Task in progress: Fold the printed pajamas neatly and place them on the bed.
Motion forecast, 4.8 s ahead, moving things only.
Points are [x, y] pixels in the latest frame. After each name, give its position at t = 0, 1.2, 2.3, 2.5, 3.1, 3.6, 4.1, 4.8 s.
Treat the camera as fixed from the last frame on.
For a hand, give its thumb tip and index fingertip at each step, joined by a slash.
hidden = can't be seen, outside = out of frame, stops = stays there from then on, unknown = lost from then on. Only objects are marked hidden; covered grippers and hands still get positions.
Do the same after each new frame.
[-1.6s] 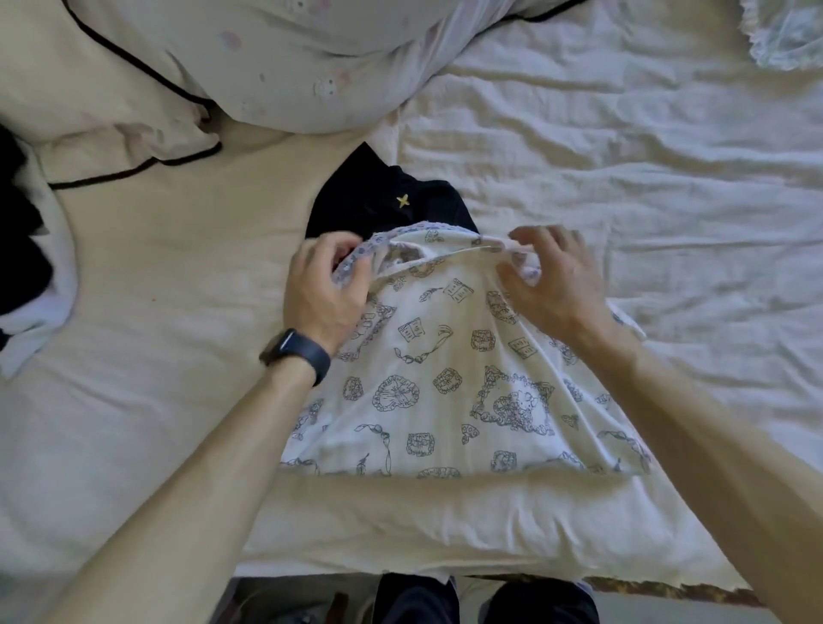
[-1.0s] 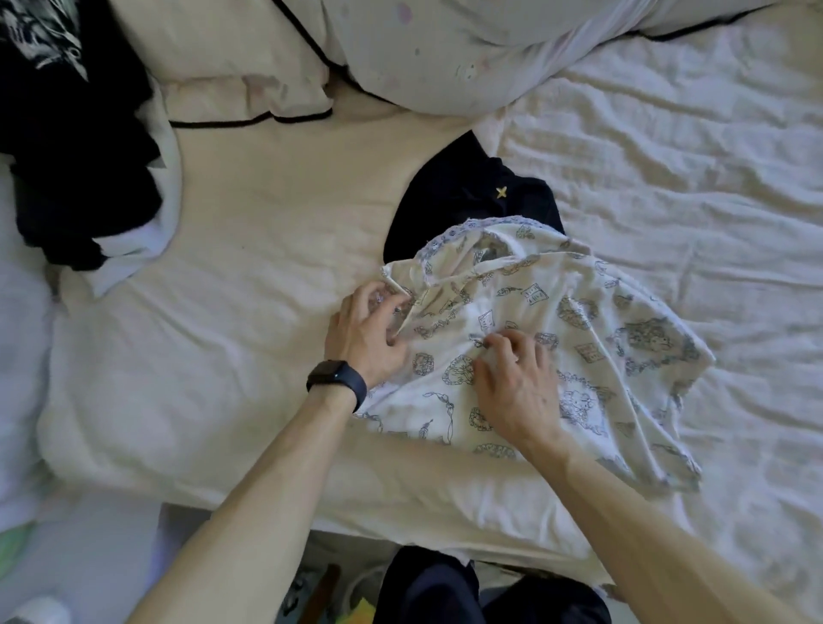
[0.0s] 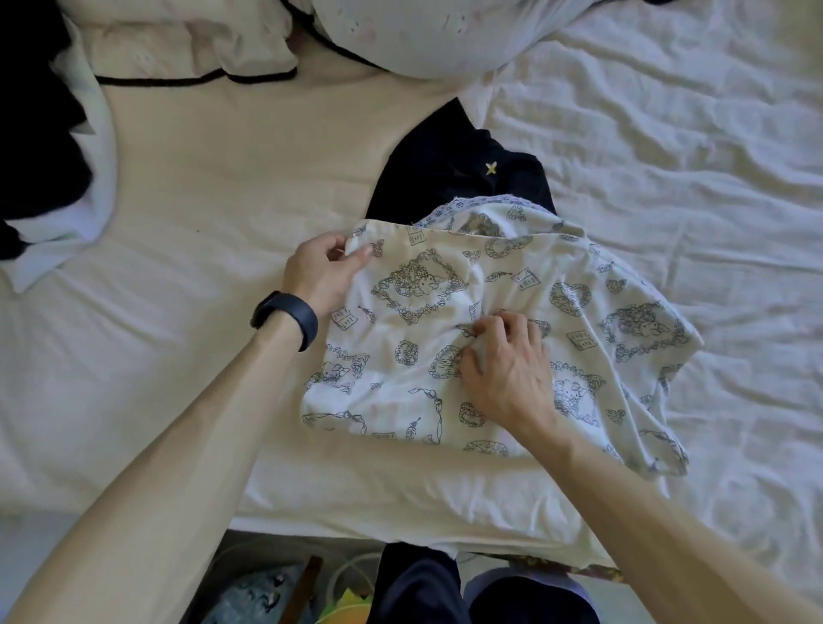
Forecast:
white printed pajamas: [489, 324] [529, 347] [523, 386] [495, 443] [495, 437] [495, 436] [500, 436] [488, 432]
left hand: [373, 245]/[358, 252] [579, 464]/[596, 411] [294, 431]/[291, 431] [299, 499]/[298, 497] [473, 489]/[479, 439] [448, 332]/[440, 303] [443, 307]/[419, 322] [361, 309]/[341, 304]
right hand: [473, 350]/[482, 331] [709, 292]/[706, 305] [681, 489]/[690, 487] [648, 553]/[649, 551] [484, 486]/[504, 440] [575, 361]/[575, 325] [602, 346]/[598, 351] [643, 368]/[647, 369]

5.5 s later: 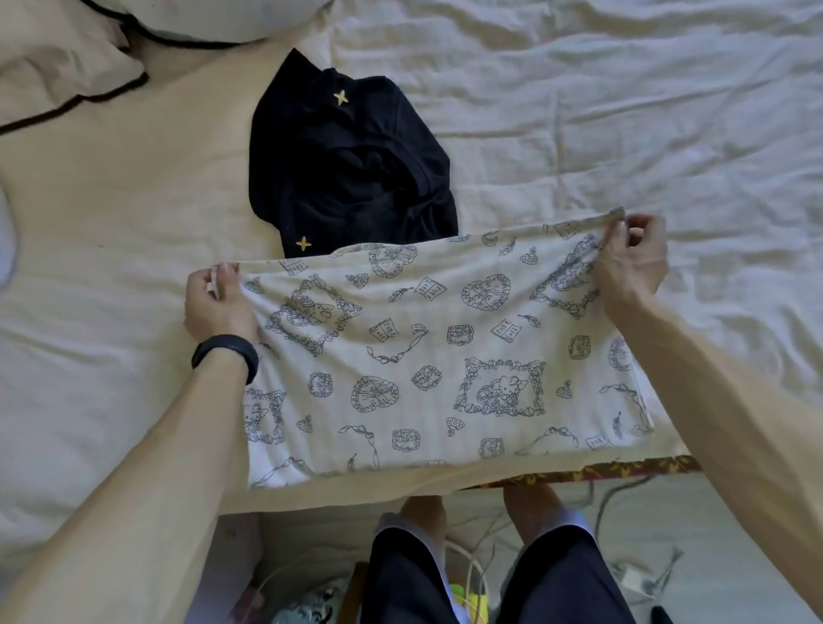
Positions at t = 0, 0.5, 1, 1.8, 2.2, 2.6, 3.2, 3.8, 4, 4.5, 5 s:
white printed pajamas: [437, 350] [429, 347] [429, 347] [441, 356] [438, 349] [406, 352] [333, 380] [342, 362] [340, 361] [347, 362] [377, 410]
left hand: [223, 266]/[227, 281] [416, 398]/[396, 349] [433, 415]/[405, 371] [566, 370]/[544, 369] [582, 383]/[572, 380] [494, 409]/[493, 407] [250, 479]/[260, 472] [253, 478]/[250, 473] [270, 484]/[255, 469] [280, 459]/[278, 460] [350, 436]/[313, 380]
right hand: [623, 222]/[621, 224] [439, 379]/[443, 335] [531, 388]/[536, 340] [684, 321]/[669, 317] [593, 291]/[586, 295] [556, 287]/[547, 291] [267, 337]/[259, 350] [210, 367]/[203, 344] [345, 404]/[357, 390] [395, 450]/[408, 447] [429, 511]/[443, 502]

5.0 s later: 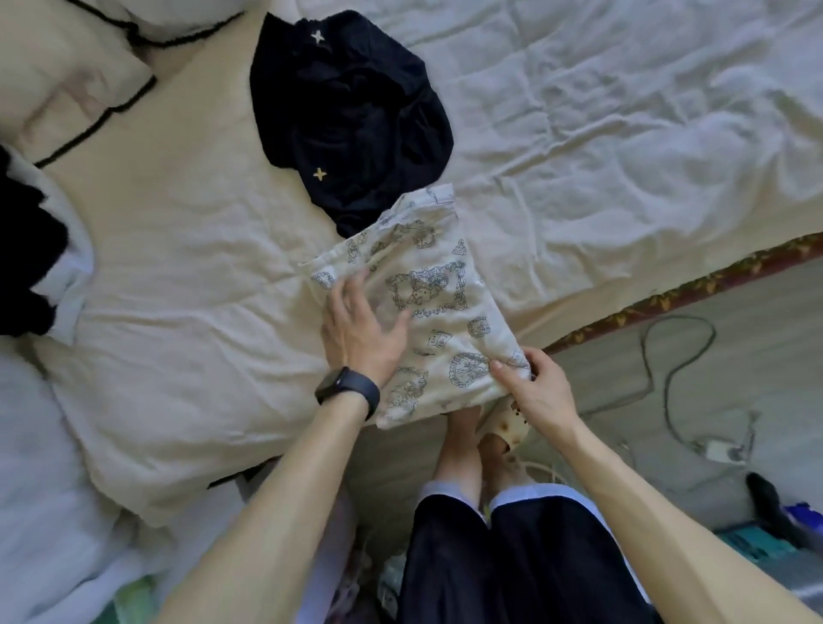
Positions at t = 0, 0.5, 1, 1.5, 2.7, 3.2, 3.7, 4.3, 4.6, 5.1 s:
white printed pajamas: [422, 306] [425, 317] [418, 304] [419, 333] [427, 328] [425, 329] [623, 196] hidden hidden hidden
left hand: [404, 307]/[360, 270] [451, 204]/[423, 207] [384, 391]/[349, 399] [389, 427]/[387, 422] [347, 321]/[341, 339] [359, 336]/[364, 343] [436, 144]/[429, 173] unknown
right hand: [491, 363]/[502, 355] [500, 363]/[501, 367] [498, 364]/[500, 362] [523, 380]/[518, 384] [458, 253]/[484, 271] [468, 298]/[471, 283] outside unknown

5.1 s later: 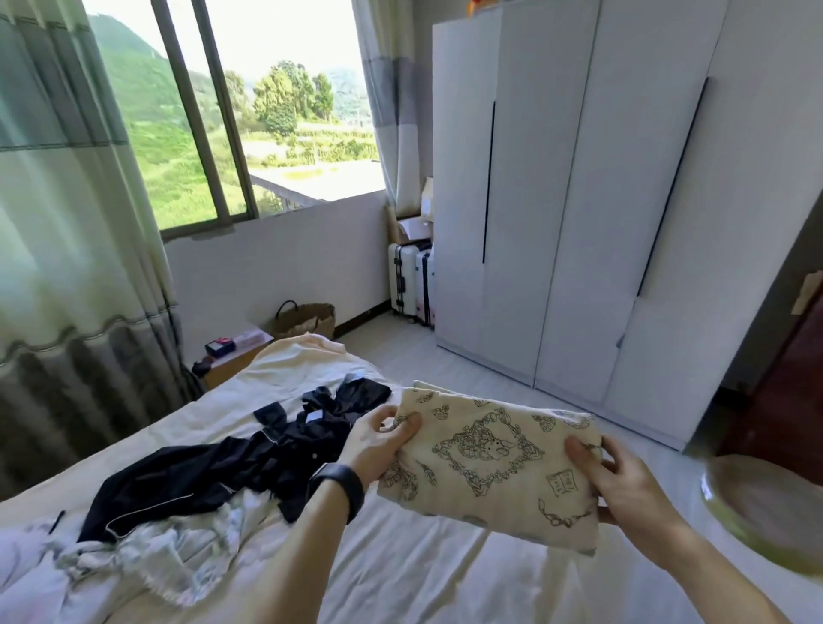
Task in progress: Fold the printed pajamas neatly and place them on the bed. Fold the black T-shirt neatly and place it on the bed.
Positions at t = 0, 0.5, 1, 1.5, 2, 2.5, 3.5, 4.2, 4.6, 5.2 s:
white printed pajamas: [492, 466] [504, 478] [478, 431] [478, 427] [478, 427] [478, 427] [478, 427] hidden hidden hidden
left hand: [421, 419]/[416, 422] [463, 445]/[464, 454] [448, 402]/[447, 408] [465, 413]/[453, 402] [479, 436]/[478, 424] [472, 448]/[473, 435] [361, 474]/[352, 461] unknown
right hand: [568, 440]/[561, 438] [539, 455]/[541, 470] [506, 431]/[509, 437] [502, 431]/[520, 425] [481, 447]/[485, 434] [475, 455]/[479, 441] [430, 423]/[415, 412] outside unknown

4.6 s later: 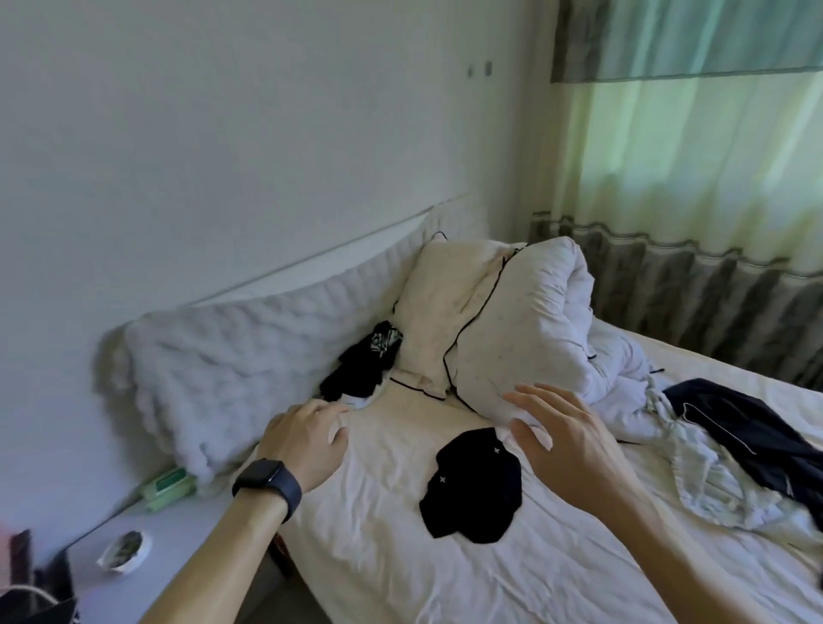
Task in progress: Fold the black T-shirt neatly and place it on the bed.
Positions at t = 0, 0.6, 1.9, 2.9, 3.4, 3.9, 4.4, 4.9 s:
black T-shirt with gold lettering and stars: [473, 486] [473, 486] [468, 406] [486, 327] [501, 323] [529, 299] [476, 309] [423, 312]
left hand: [344, 424]/[349, 402] [369, 436]/[378, 428] [402, 417]/[410, 409] [453, 194]/[445, 202] [466, 230]/[463, 221] [485, 215]/[475, 222] [458, 144]/[463, 155] [394, 206]/[391, 211]
right hand: [516, 425]/[505, 398] [454, 490]/[456, 470] [477, 372]/[469, 366] [512, 300]/[506, 300] [507, 201]/[507, 206] [544, 191]/[552, 181] [496, 264]/[536, 263] [468, 268]/[471, 276]

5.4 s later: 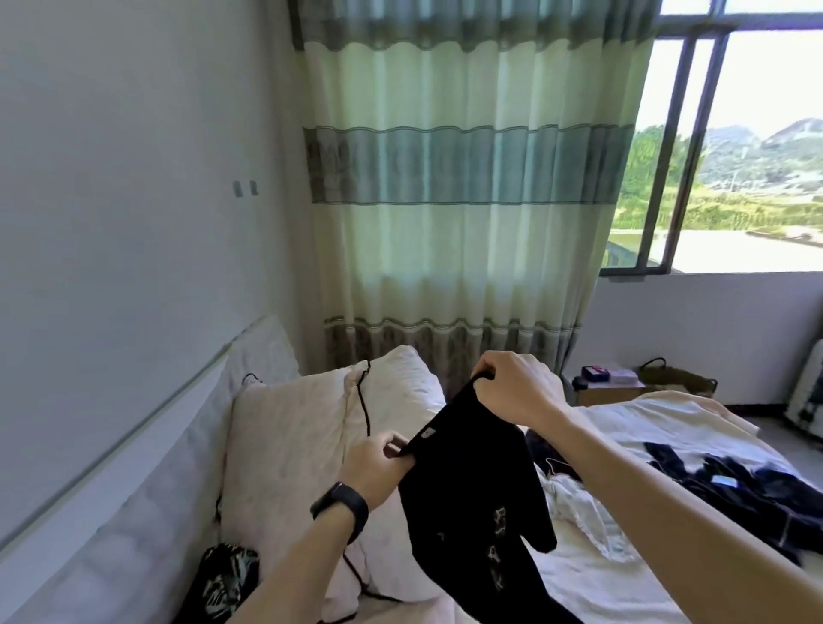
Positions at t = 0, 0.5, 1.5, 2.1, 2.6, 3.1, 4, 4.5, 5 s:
black T-shirt with gold lettering and stars: [476, 515] [432, 545] outside outside outside outside outside outside outside
left hand: [419, 456]/[416, 456] [370, 451]/[356, 460] outside outside outside outside outside outside outside
right hand: [486, 380]/[471, 375] [540, 472]/[526, 488] [534, 605]/[536, 614] outside outside outside outside outside outside

